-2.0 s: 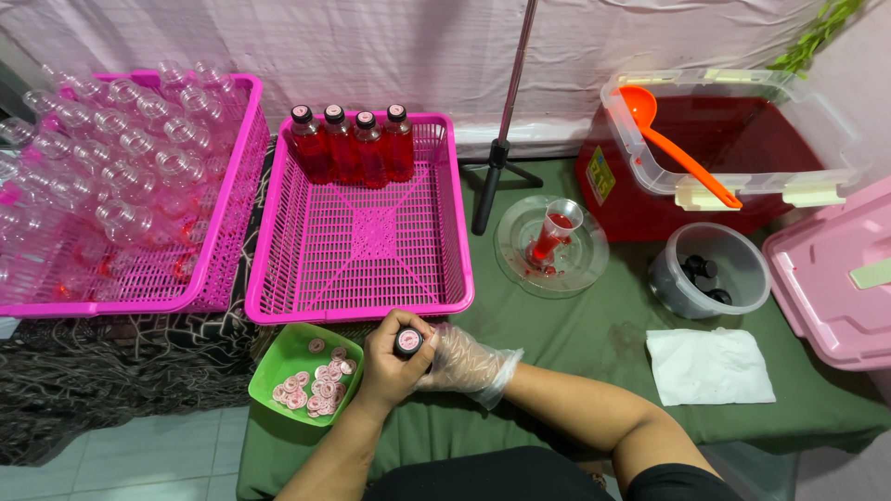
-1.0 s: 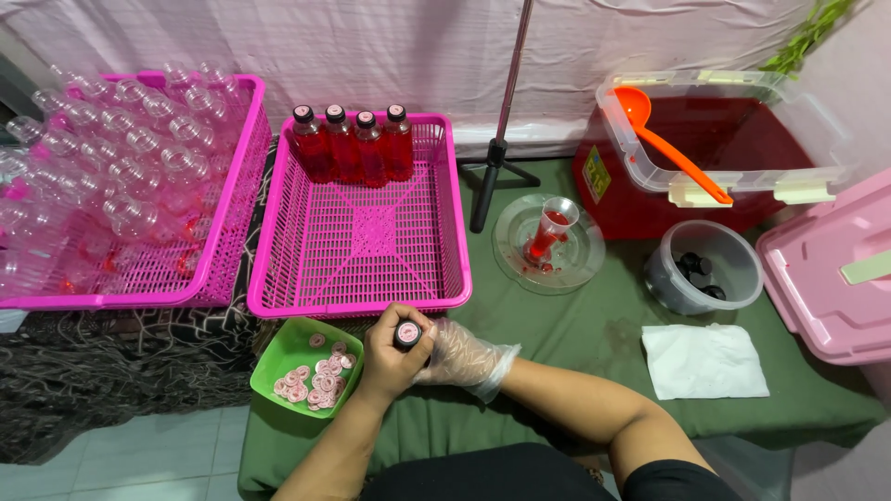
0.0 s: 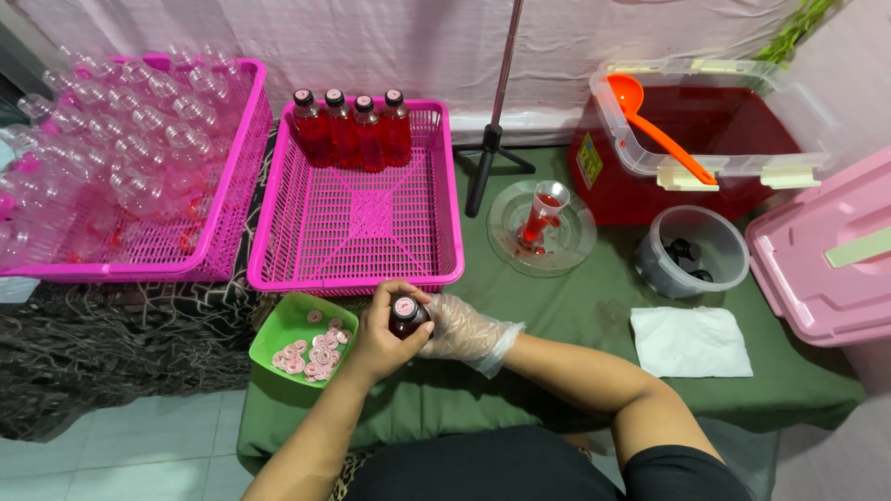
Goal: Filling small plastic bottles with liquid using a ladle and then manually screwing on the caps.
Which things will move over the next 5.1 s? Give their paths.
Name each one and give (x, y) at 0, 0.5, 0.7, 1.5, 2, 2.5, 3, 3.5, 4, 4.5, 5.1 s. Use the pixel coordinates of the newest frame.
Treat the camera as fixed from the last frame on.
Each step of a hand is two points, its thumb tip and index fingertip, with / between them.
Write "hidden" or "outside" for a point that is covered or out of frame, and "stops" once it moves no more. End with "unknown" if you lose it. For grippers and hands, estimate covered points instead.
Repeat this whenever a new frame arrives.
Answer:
capped bottle of red liquid: (406, 317) (417, 320) (415, 287) (398, 217) (390, 197) (424, 142) (417, 134) (421, 129) stops
left hand: (431, 326)/(413, 294) (443, 340)/(422, 295) (447, 310)/(423, 259) (404, 210)/(390, 170) (387, 224)/(371, 168) (424, 163)/(409, 117) (419, 160)/(406, 104) (415, 175)/(404, 117) (335, 242)/(337, 194) outside (29, 241)/outside
right hand: (408, 354)/(391, 320) (410, 361)/(405, 332) (409, 329)/(411, 306) (376, 226)/(379, 199) (372, 208)/(384, 178) (399, 136)/(420, 110) (408, 58)/(412, 96) (403, 154)/(411, 95) (349, 206)/(340, 158) (166, 224)/(120, 179) (42, 252)/(4, 225)

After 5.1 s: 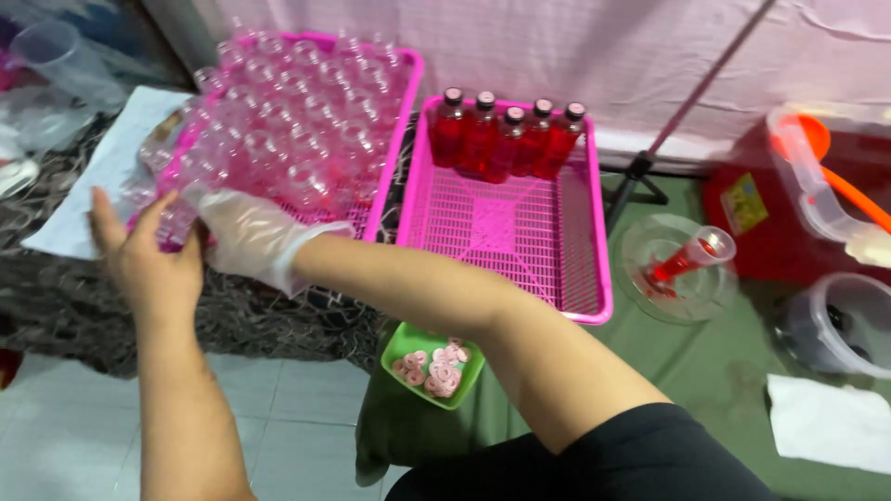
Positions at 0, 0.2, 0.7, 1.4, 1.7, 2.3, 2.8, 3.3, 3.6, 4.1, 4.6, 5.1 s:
clear uncapped plastic bottle: (167, 220) (171, 213) (449, 221) (670, 296) (660, 284) (634, 280) stops
orange plastic ladle: (841, 182) (841, 182) (841, 182) (841, 182) (841, 182) (841, 182) (841, 182) (841, 182) (874, 179) (888, 171) outside outside
left hand: (193, 227)/(171, 199) (193, 215)/(176, 196) (494, 229)/(474, 182) (684, 305)/(661, 265) (671, 292)/(652, 254) (658, 296)/(634, 256) stops
right hand: (210, 243)/(180, 212) (209, 236)/(186, 201) (431, 260)/(450, 185) (683, 309)/(689, 269) (665, 299)/(682, 260) (663, 330)/(686, 266) outside (890, 224)/outside outside outside outside outside

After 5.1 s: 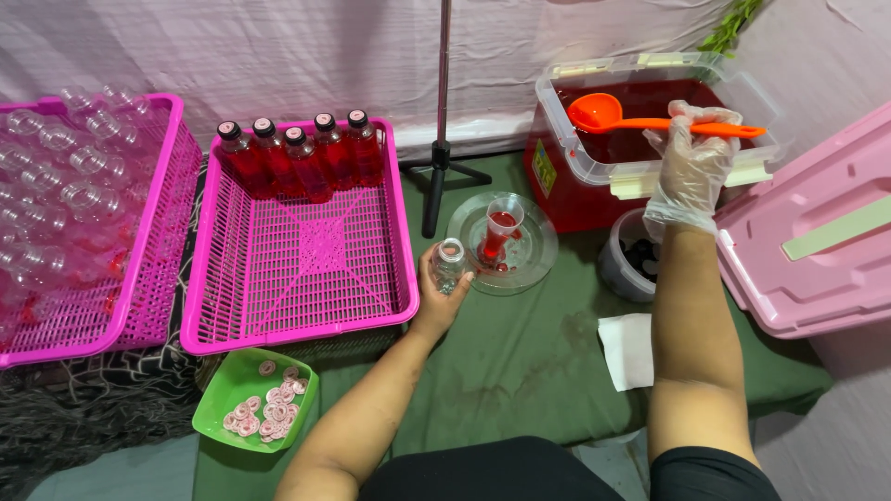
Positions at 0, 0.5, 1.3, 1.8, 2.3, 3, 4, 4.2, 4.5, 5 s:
orange plastic ladle: (654, 124) (658, 129) (695, 128) (734, 119) (676, 180) (630, 209) (617, 206) (613, 207) (614, 207) (664, 163)
right hand: (678, 105)/(693, 117) (674, 126)/(684, 124) (734, 121)/(755, 124) (789, 110)/(808, 116) (722, 168)/(746, 170) (666, 209)/(692, 210) (650, 208)/(677, 209) (644, 208)/(672, 211) (644, 209)/(672, 210) (718, 154)/(729, 161)

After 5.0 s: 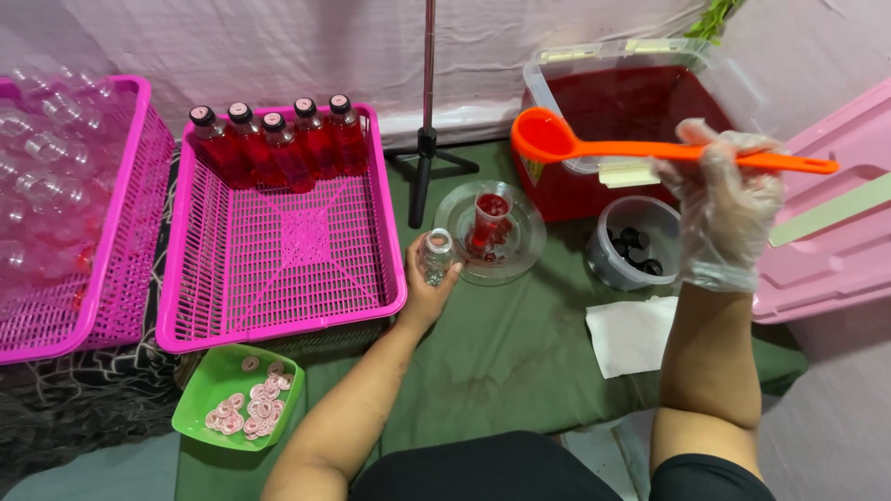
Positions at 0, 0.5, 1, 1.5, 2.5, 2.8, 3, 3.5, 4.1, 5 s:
orange plastic ladle: (657, 150) (676, 123) (660, 108) (621, 130) (595, 126) stops
right hand: (713, 141)/(724, 148) (700, 134)/(721, 131) (672, 121)/(682, 130) (641, 124)/(662, 132) (616, 169)/(672, 149) (593, 191)/(699, 167) (557, 227)/(614, 193) (469, 257)/(512, 191) (471, 233)/(502, 186) (466, 223)/(494, 183)

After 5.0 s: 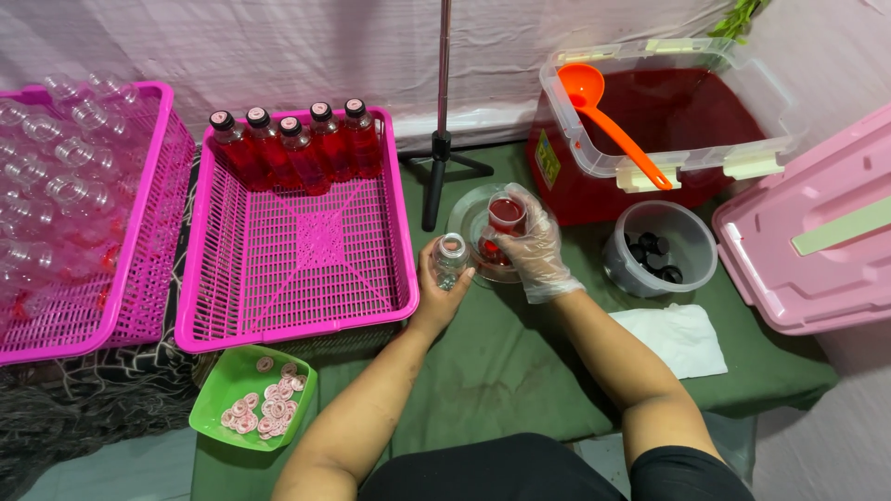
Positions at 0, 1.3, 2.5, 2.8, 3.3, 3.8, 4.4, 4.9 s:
clear measuring cylinder: (501, 227) (501, 226) (503, 225) (502, 226) (504, 226) (499, 229) (483, 231) (480, 231)
right hand: (481, 228)/(509, 187) (478, 226)/(505, 189) (477, 226)/(506, 189) (477, 226)/(505, 188) (478, 227)/(507, 190) (483, 230)/(508, 189) (465, 249)/(468, 202) (459, 256)/(466, 209)

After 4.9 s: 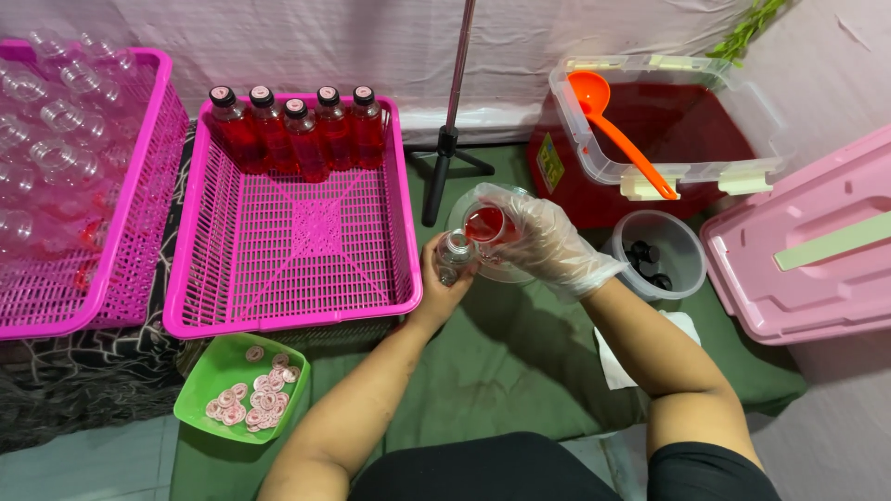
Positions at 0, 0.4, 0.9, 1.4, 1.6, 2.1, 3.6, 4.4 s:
clear measuring cylinder: (490, 227) (497, 219) stops
right hand: (470, 250)/(479, 204) (474, 241)/(484, 196) (499, 237)/(486, 187) (503, 235)/(488, 190) (503, 235)/(487, 190) (503, 235)/(485, 191) (503, 221)/(488, 188) (501, 220)/(486, 187)

